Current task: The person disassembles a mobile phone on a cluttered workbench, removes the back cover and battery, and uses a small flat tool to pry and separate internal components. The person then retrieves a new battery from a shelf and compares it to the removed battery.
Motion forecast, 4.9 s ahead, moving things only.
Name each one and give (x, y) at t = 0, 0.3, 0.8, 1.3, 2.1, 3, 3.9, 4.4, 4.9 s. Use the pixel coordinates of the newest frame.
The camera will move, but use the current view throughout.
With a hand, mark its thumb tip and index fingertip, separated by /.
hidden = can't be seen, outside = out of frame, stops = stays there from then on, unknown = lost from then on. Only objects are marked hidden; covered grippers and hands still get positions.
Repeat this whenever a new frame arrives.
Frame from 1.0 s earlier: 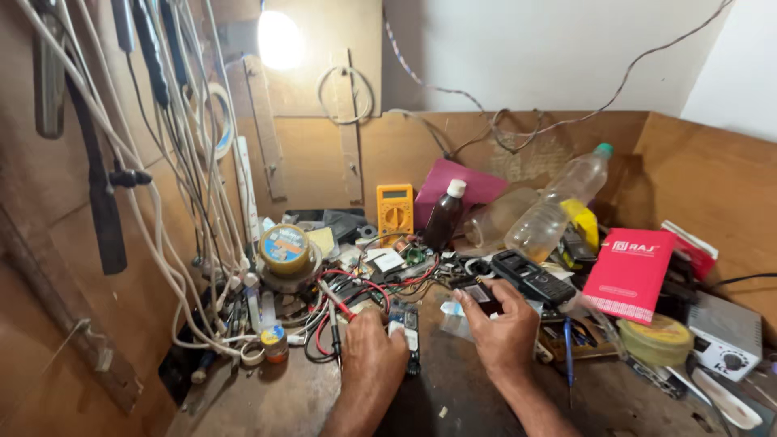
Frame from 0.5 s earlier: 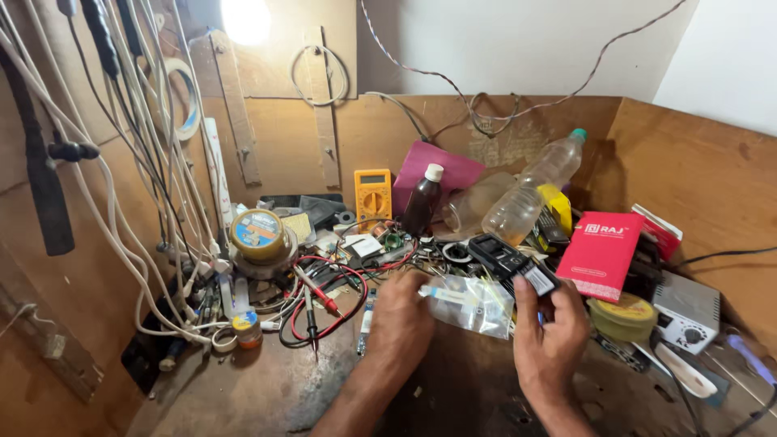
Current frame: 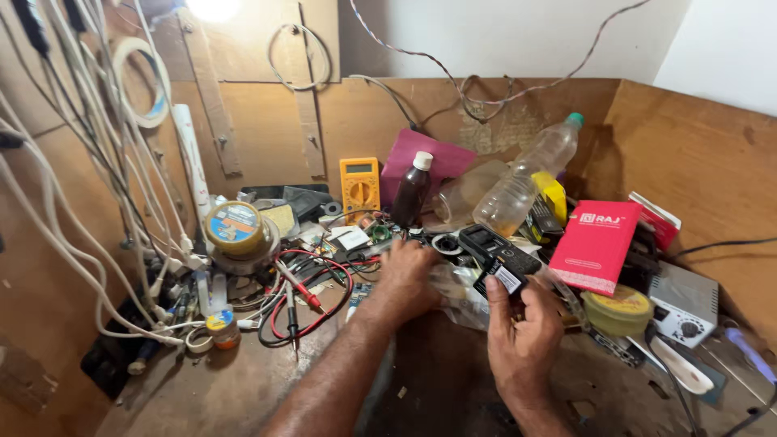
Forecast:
black phone battery with white label: (500, 283) (519, 283) (498, 309) (465, 327) (489, 296) (479, 284) (471, 270) (436, 289) (440, 316)
small clear plastic bag: (459, 295) (446, 261) (420, 312) (411, 361) (404, 335) (387, 319) (409, 356) (408, 373) (412, 376)
left hand: (444, 304)/(440, 267) (421, 254)/(419, 250) (396, 296)/(391, 267) (389, 314)/(407, 292) (394, 320)/(385, 308) (404, 317)/(421, 318) (401, 341)/(411, 319) (408, 353)/(420, 330) (409, 345)/(421, 333)
right hand: (492, 280)/(497, 285) (511, 279)/(503, 281) (477, 295)/(481, 292) (424, 332)/(428, 329) (478, 279)/(466, 280) (442, 284)/(438, 281) (462, 270)/(451, 263) (437, 286)/(435, 270) (438, 309)/(443, 293)

